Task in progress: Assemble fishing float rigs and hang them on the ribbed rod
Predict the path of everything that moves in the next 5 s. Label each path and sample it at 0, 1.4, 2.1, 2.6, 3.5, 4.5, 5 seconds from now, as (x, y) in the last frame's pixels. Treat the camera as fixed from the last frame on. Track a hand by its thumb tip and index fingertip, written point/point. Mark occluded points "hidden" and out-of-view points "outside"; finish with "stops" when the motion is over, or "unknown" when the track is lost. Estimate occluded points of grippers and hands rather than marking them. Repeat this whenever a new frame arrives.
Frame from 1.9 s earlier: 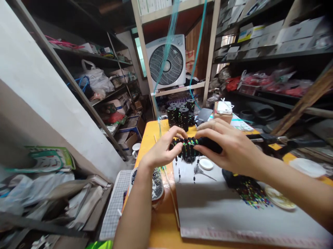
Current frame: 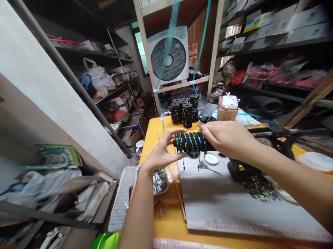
left hand: (189, 156)/(185, 131) (169, 140)/(179, 145) (171, 144)/(174, 134) (177, 142)/(177, 141) (183, 153)/(186, 134) (186, 154)/(185, 134) (188, 156)/(185, 133)
right hand: (200, 127)/(209, 138) (203, 135)/(202, 132) (204, 132)/(203, 133) (204, 132)/(203, 134) (229, 129)/(219, 125) (272, 191)/(269, 189) (189, 130)/(186, 133)

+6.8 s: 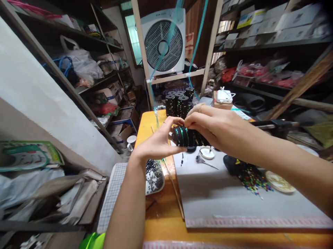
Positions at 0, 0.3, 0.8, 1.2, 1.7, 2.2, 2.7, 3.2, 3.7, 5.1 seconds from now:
black ribbed foam rod: (198, 136) (197, 136) (197, 137) (195, 139) (200, 137) (208, 134) (207, 134) (208, 133) (209, 133) (195, 132)
left hand: (189, 151)/(187, 127) (189, 151)/(186, 125) (189, 151)/(189, 126) (189, 151)/(189, 125) (187, 152)/(187, 125) (186, 150)/(186, 125) (187, 152)/(185, 125) (186, 145)/(180, 123) (197, 139)/(192, 125) (182, 148)/(177, 129)
right hand: (193, 124)/(188, 129) (194, 124)/(190, 130) (195, 127)/(191, 134) (197, 132)/(187, 138) (218, 146)/(201, 138) (265, 198)/(262, 197) (270, 201)/(266, 199) (268, 199)/(262, 196) (275, 179)/(271, 170) (178, 130)/(178, 127)

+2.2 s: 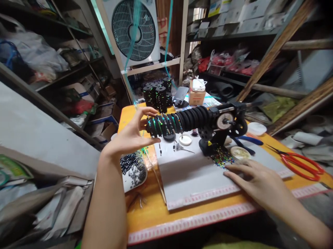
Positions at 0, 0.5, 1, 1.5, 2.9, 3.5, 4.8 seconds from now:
black ribbed foam rod: (178, 122) (177, 122) (179, 122) (179, 121) (165, 121) (165, 124) (177, 122)
left hand: (160, 141)/(158, 116) (161, 142)/(157, 115) (159, 135)/(153, 114) (168, 129)/(165, 115) (154, 139)/(148, 120) (156, 141)/(149, 121) (158, 139)/(156, 116)
right hand: (229, 171)/(227, 170) (232, 172)/(230, 171) (231, 171)/(227, 169) (232, 154)/(230, 147) (146, 122)/(146, 118) (156, 124)/(156, 122) unknown

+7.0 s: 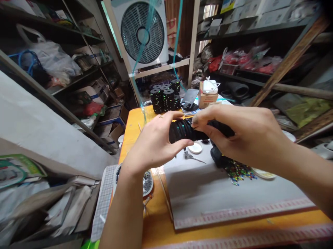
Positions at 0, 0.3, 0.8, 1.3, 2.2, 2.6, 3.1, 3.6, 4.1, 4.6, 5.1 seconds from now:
black ribbed foam rod: (196, 130) (194, 130) (189, 130) (193, 130) (186, 131) (184, 132) (188, 132) (191, 133) (191, 132) (191, 131) (190, 134)
left hand: (193, 142)/(188, 120) (192, 140)/(188, 122) (190, 139)/(188, 122) (170, 123)/(179, 118) (167, 135)/(181, 124) (165, 143)/(178, 120) (167, 143)/(189, 133) (173, 147)/(188, 123) (174, 148)/(187, 124) (170, 147)/(187, 123) (171, 147)/(186, 123)
right hand: (205, 124)/(200, 130) (206, 124)/(202, 133) (203, 136)/(197, 144) (215, 153)/(191, 144) (188, 115)/(194, 128) (189, 143)/(187, 130) (201, 144)/(194, 132) (210, 119)/(195, 110) (240, 184)/(240, 184) (246, 173)/(241, 172) (196, 126)/(197, 130)

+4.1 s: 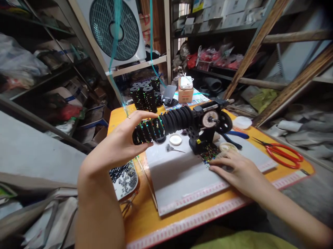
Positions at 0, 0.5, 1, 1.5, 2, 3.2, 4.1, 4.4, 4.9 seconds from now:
black ribbed foam rod: (163, 125) (163, 125) (162, 127) (160, 128) (158, 127) (158, 127) (157, 125) (158, 126) (156, 129)
left hand: (150, 142)/(159, 118) (147, 142)/(158, 117) (148, 142)/(157, 117) (147, 142)/(158, 118) (146, 141)/(157, 119) (148, 141)/(156, 117) (148, 140)/(156, 117) (151, 144)/(147, 119) (145, 126)/(147, 122)
right hand: (212, 166)/(212, 166) (211, 155)/(207, 155) (163, 119)/(162, 122) (164, 123)/(159, 126) (169, 126)/(162, 131) (167, 125)/(162, 132) unknown

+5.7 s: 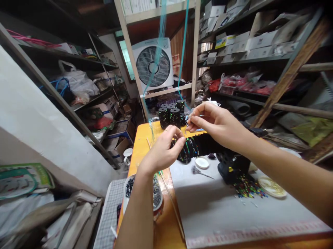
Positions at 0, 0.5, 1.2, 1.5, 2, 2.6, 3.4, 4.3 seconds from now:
black ribbed foam rod: (196, 145) (193, 148) (192, 148) (190, 149) (191, 147) (192, 147) (198, 145) (187, 148)
left hand: (184, 138)/(183, 142) (182, 136)/(185, 139) (176, 134)/(180, 138) (176, 137)/(180, 140) (172, 135)/(179, 138) (174, 168)/(182, 140) (181, 161)/(175, 142) (183, 161)/(175, 144)
right hand: (189, 118)/(195, 121) (198, 145)/(196, 146) (188, 144)/(185, 144) (187, 144)/(184, 146) (199, 142)/(191, 133) (193, 139)/(192, 138) (260, 205)/(263, 208) (183, 140)/(179, 145)

